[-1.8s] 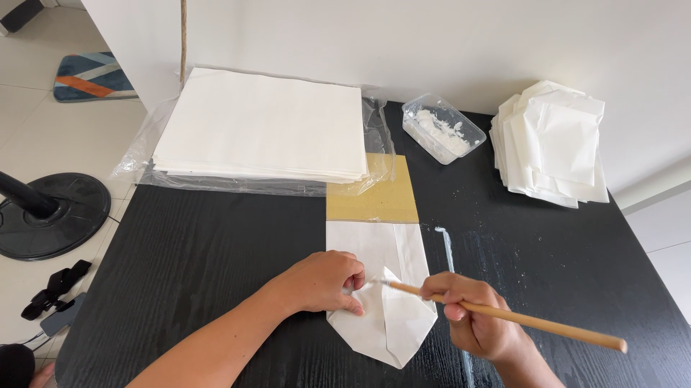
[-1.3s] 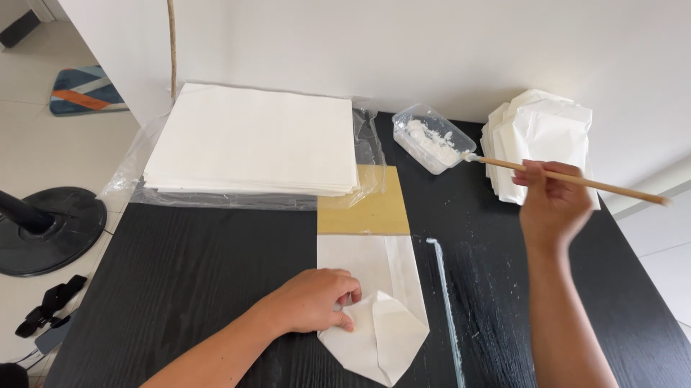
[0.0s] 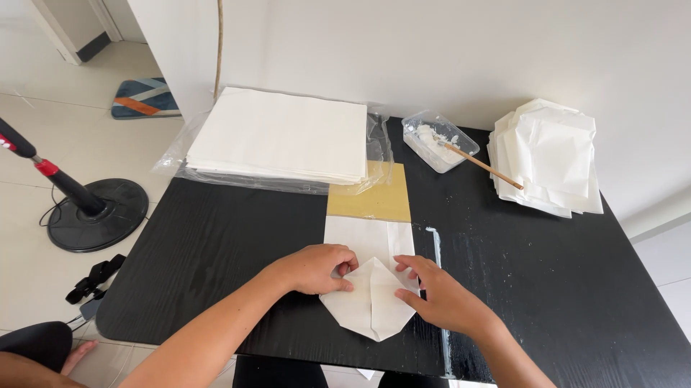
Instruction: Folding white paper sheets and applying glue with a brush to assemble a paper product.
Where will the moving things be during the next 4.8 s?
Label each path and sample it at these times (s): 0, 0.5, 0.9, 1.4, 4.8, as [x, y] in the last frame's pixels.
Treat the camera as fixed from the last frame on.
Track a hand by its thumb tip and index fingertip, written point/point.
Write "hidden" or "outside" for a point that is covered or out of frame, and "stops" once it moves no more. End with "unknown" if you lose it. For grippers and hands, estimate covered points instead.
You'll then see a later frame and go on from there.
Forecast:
long wooden glue brush: [482, 165] [482, 165] [482, 165] [482, 165] [529, 119]
left hand: [351, 289]/[348, 278] [351, 293]/[358, 285] [344, 318]/[373, 303] [372, 305]/[369, 265] [358, 321]/[354, 331]
right hand: [397, 292]/[395, 258] [394, 297]/[379, 285] [412, 311]/[377, 301] [381, 311]/[378, 296] [577, 110]/[551, 122]

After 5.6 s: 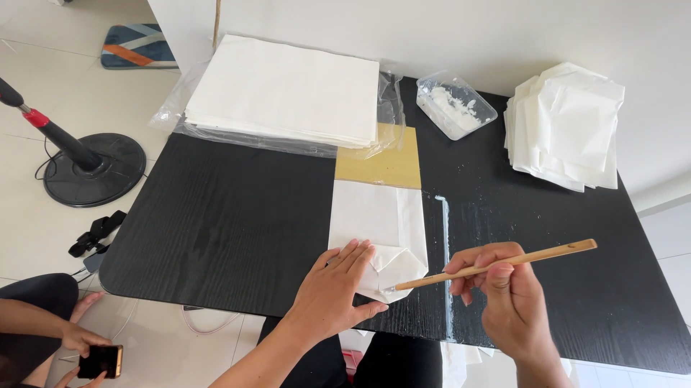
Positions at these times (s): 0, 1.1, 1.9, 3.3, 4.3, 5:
long wooden glue brush: [491, 266] [499, 282] [487, 263] [510, 268] [521, 272] [505, 287]
left hand: [384, 309]/[373, 248] [381, 312]/[376, 253] [380, 313]/[376, 255] [377, 314]/[381, 265] [380, 319]/[374, 256] [378, 329]/[370, 258]
right hand: [498, 263]/[479, 271] [483, 281]/[460, 297] [467, 266]/[445, 276] [484, 269]/[476, 278] [495, 272]/[486, 278] [483, 287]/[475, 292]

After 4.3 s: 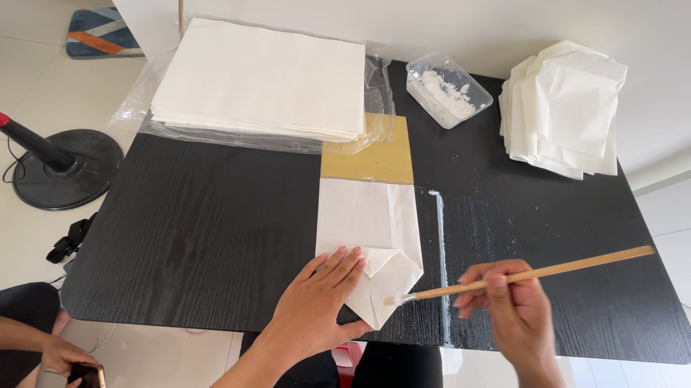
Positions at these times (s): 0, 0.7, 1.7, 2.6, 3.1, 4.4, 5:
long wooden glue brush: [520, 276] [504, 295] [464, 283] [503, 297] [532, 328] [526, 359] [539, 372]
left hand: [372, 326]/[364, 259] [369, 338]/[359, 262] [368, 335]/[356, 261] [369, 335]/[356, 261] [367, 334]/[357, 262] [363, 349]/[359, 264] [365, 350]/[359, 264]
right hand: [493, 277]/[483, 283] [480, 294]/[472, 301] [444, 285]/[440, 292] [475, 299]/[471, 303] [483, 323]/[473, 317] [498, 349]/[491, 342] [508, 360]/[497, 357]

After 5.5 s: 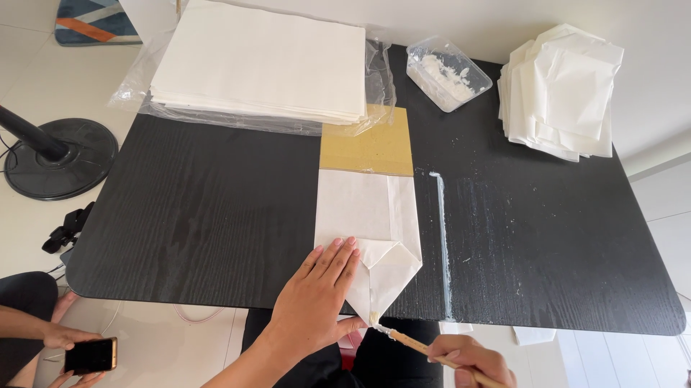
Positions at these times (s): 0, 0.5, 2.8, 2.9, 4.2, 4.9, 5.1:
long wooden glue brush: [466, 369] [523, 360] [545, 61] [558, 79] [501, 342] [491, 349] [513, 357]
right hand: [458, 364]/[452, 360] [496, 352]/[486, 345] [541, 52]/[533, 53] [553, 70]/[550, 75] [463, 333]/[470, 326] [439, 336]/[448, 329] [465, 343]/[472, 342]

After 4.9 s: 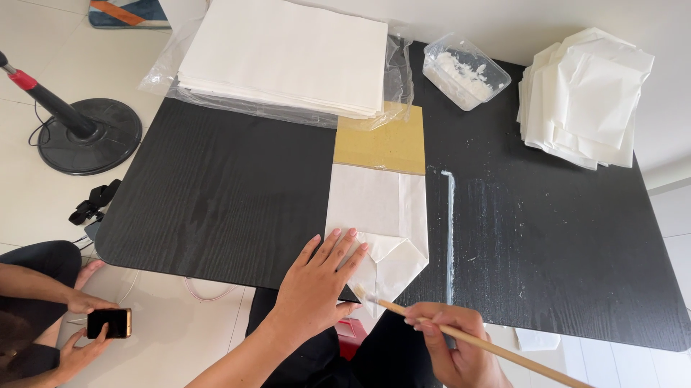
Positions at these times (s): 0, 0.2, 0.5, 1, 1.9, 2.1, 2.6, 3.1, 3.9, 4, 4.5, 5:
long wooden glue brush: [479, 343] [500, 352] [474, 333] [497, 356] [518, 333] [477, 306] [545, 336] [433, 376] [474, 362] [478, 366] [444, 365] [449, 356]
left hand: [357, 305]/[366, 244] [357, 306]/[364, 243] [357, 305]/[358, 238] [358, 305]/[359, 238] [357, 305]/[357, 240] [354, 305]/[355, 241] [353, 305]/[355, 243] [354, 301]/[356, 241] [347, 301]/[349, 238] stops
right hand: [431, 326]/[440, 321] [455, 335]/[461, 335] [429, 319]/[440, 313] [459, 340]/[465, 339] [467, 321]/[472, 317] [441, 302]/[447, 298] [492, 319]/[500, 318] [425, 357]/[403, 342] [444, 347]/[443, 343] [454, 354]/[452, 352] [430, 356]/[427, 349] [436, 348]/[434, 344]

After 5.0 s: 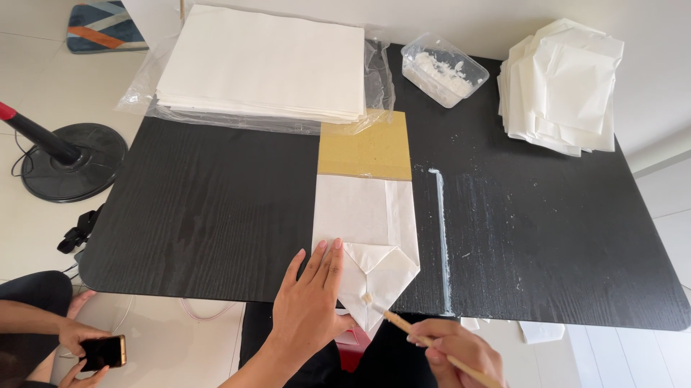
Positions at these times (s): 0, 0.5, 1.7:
long wooden glue brush: [448, 358] [477, 325] [463, 363]
right hand: [434, 350]/[432, 347] [438, 319]/[434, 310] [463, 367]/[455, 357]

